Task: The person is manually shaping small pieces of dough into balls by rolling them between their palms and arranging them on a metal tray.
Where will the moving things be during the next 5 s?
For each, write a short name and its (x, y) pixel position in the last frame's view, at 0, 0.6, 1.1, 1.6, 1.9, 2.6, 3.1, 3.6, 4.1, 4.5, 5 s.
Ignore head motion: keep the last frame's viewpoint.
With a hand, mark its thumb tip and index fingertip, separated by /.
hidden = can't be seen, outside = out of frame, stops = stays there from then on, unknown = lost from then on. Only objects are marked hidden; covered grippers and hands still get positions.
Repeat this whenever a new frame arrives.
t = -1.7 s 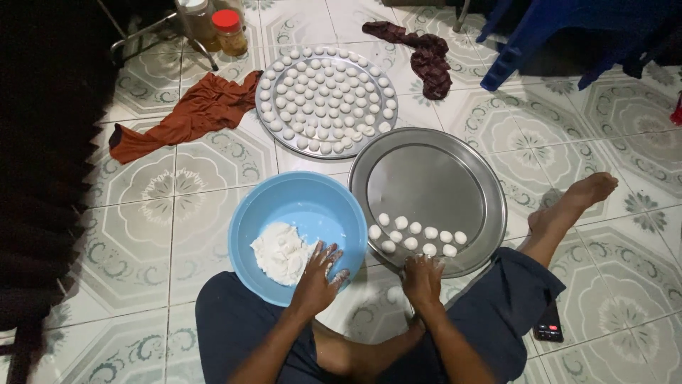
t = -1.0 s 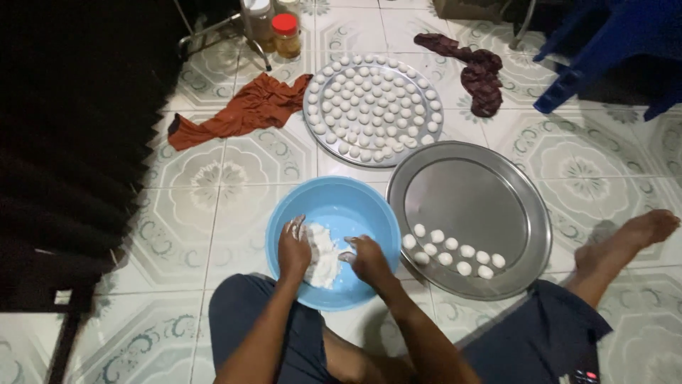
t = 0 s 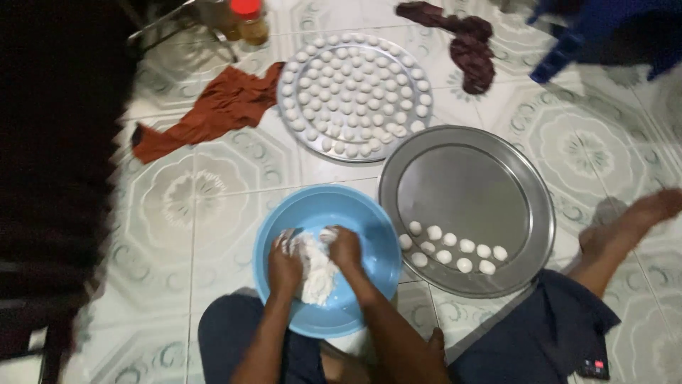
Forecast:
blue plastic basin: (327, 259) (334, 272) stops
large lump of white dough: (315, 269) (299, 281) (299, 281) (317, 275) (317, 295) stops
small white dough ball: (328, 236) (363, 265) (367, 265) (383, 273) (364, 294) hidden hidden hidden (412, 331) (407, 326) (401, 329)
left hand: (296, 244)/(294, 236) (365, 284)/(361, 265) (339, 277)/(341, 263) (328, 282)/(321, 270) (349, 266)/(375, 259) (369, 296)/(392, 261) (411, 294)/(416, 264) (431, 297)/(429, 274) (382, 278)/(412, 262) (377, 271)/(419, 260) (377, 275)/(415, 264)
right hand: (331, 241)/(325, 229) (365, 290)/(357, 281) (369, 275)/(367, 263) (384, 295)/(385, 292) (367, 302)/(360, 286) (372, 302)/(394, 266) (382, 291)/(399, 285) (398, 285)/(414, 261) (471, 320)/(449, 269) (417, 335)/(433, 294) (407, 347)/(413, 318)

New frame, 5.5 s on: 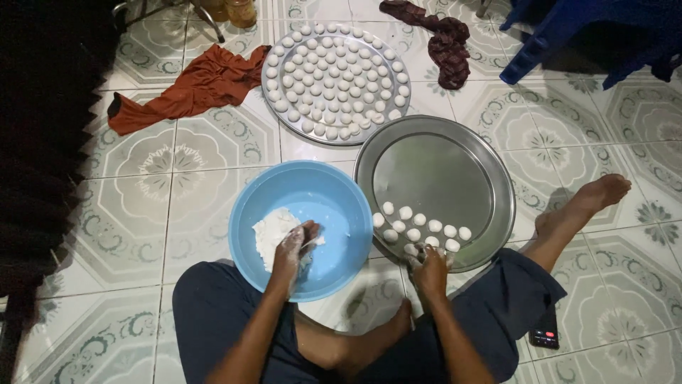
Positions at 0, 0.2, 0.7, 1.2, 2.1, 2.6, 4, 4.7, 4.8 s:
blue plastic basin: (300, 230) (300, 230) (301, 228) (299, 228) (313, 238) (309, 241) stops
large lump of white dough: (276, 235) (276, 235) (276, 235) (286, 239) (293, 256) (290, 260) (309, 264) (276, 250) (276, 250)
small white dough ball: hidden hidden hidden hidden hidden hidden (347, 229) (331, 233) (331, 233)
left hand: (298, 230)/(311, 222) (285, 226)/(298, 220) (277, 218)/(275, 207) (278, 236)/(272, 220) (275, 207)/(271, 198) (273, 206)/(273, 198) (316, 268)/(314, 240) (329, 248)/(321, 233) (327, 251)/(321, 233)
right hand: (406, 258)/(416, 248) (402, 251)/(411, 246) (387, 243)/(391, 234) (298, 247)/(302, 232) (289, 234)/(296, 217) (287, 235)/(291, 223) (345, 227)/(344, 226) (332, 236)/(333, 224) (330, 239)/(334, 224)

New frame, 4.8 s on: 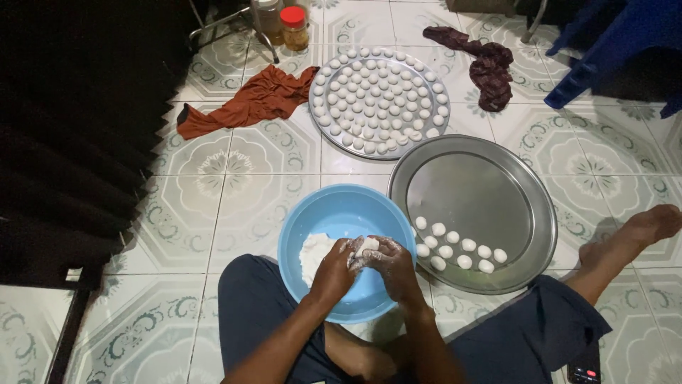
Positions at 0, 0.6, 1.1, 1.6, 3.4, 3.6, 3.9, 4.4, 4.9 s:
small white dough ball: (369, 246) (375, 243) (363, 259) hidden hidden hidden (373, 289) (420, 298) (460, 276)
left hand: (363, 263)/(358, 245) (340, 257)/(338, 245) (349, 231)/(363, 220) (368, 247)/(393, 240) (409, 267)/(414, 237) (373, 257)/(387, 257) (363, 242)/(402, 235) (362, 244)/(391, 237) (334, 238)/(347, 240)
right hand: (367, 252)/(371, 237) (382, 245)/(380, 235) (365, 264)/(362, 259) (367, 262)/(383, 229) (391, 259)/(394, 235) (375, 267)/(388, 235) (399, 297)/(407, 262) (412, 294)/(421, 280) (453, 281)/(461, 277)

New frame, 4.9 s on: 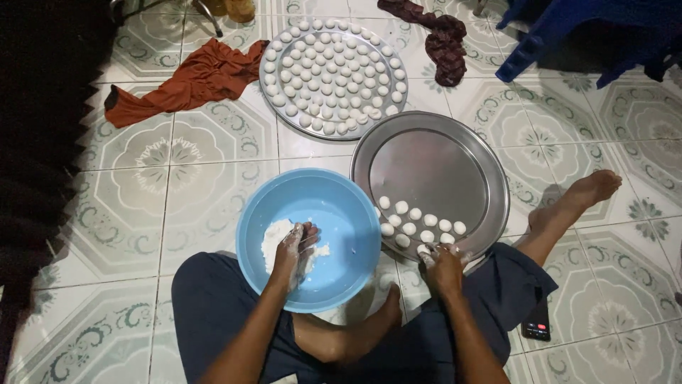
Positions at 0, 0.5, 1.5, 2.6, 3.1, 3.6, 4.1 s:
large lump of white dough: (280, 244) (280, 244) (280, 244) (293, 250) (282, 249) stops
small white dough ball: hidden hidden hidden (331, 224) (344, 230) (348, 234) (338, 248)
left hand: (297, 224)/(311, 224) (286, 224)/(297, 223) (279, 213)/(274, 208) (297, 226)/(299, 211) (333, 242)/(337, 221) (321, 245)/(324, 234) (303, 228)/(326, 216)
right hand: (418, 255)/(424, 249) (432, 264)/(437, 257) (353, 241)/(353, 234) (330, 224)/(327, 224) (346, 234)/(345, 226) (350, 238)/(347, 230) (341, 259)/(335, 251)

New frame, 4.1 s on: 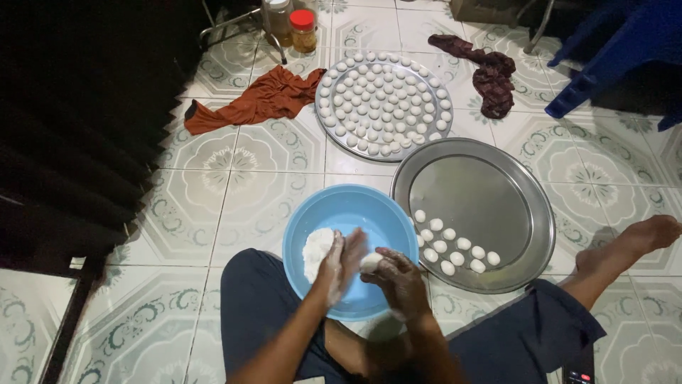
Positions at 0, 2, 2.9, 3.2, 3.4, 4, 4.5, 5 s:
small white dough ball: (371, 261) hidden (382, 292) (445, 286) (470, 273) (468, 282) (453, 261) (453, 261)
left hand: (340, 240)/(362, 232) (364, 271)/(378, 268) (364, 242)/(407, 248) (344, 237)/(372, 240) (322, 237)/(342, 239) (319, 233)/(340, 237) (308, 229)/(328, 231) (309, 213)/(319, 211)
right hand: (373, 273)/(368, 264) (412, 297)/(405, 293) (389, 311)/(385, 285) (433, 288)/(444, 267) (465, 284)/(477, 270) (471, 297)/(481, 284) (468, 287)/(475, 281) (441, 278)/(450, 277)

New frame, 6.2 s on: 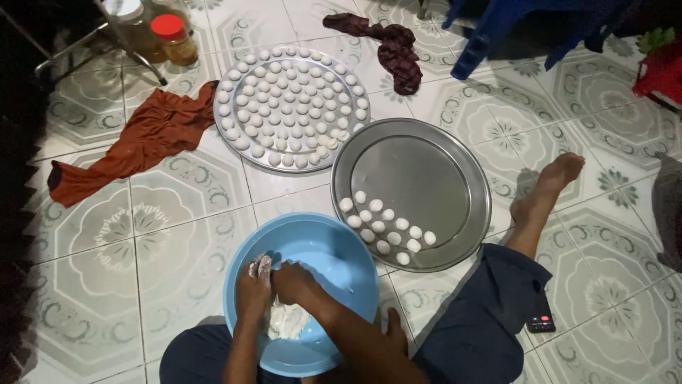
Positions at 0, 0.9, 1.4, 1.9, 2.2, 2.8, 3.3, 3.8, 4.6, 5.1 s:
large lump of white dough: (286, 316) (276, 292) (276, 292) (276, 292) (276, 292) (276, 292) (276, 292) (288, 294) (283, 320) (283, 320)
small white dough ball: hidden (316, 274) (313, 290) (319, 295) (327, 291) (327, 297) (331, 299) (345, 290) (332, 308) (323, 320)
left hand: (267, 262)/(267, 259) (304, 295)/(298, 268) (311, 309)/(306, 288) (315, 311)/(311, 290) (324, 313)/(320, 285) (323, 317)/(320, 286) (324, 316)/(325, 300) (289, 308)/(288, 296) (344, 301)/(360, 269) (322, 296)/(325, 270)
right hand: (284, 295)/(280, 285) (314, 277)/(316, 264) (316, 298)/(315, 284) (322, 312)/(322, 301) (335, 299)/(329, 277) (341, 301)/(331, 286) (334, 301)/(330, 287) (352, 306)/(344, 283) (347, 333)/(343, 316) (328, 331)/(324, 315)

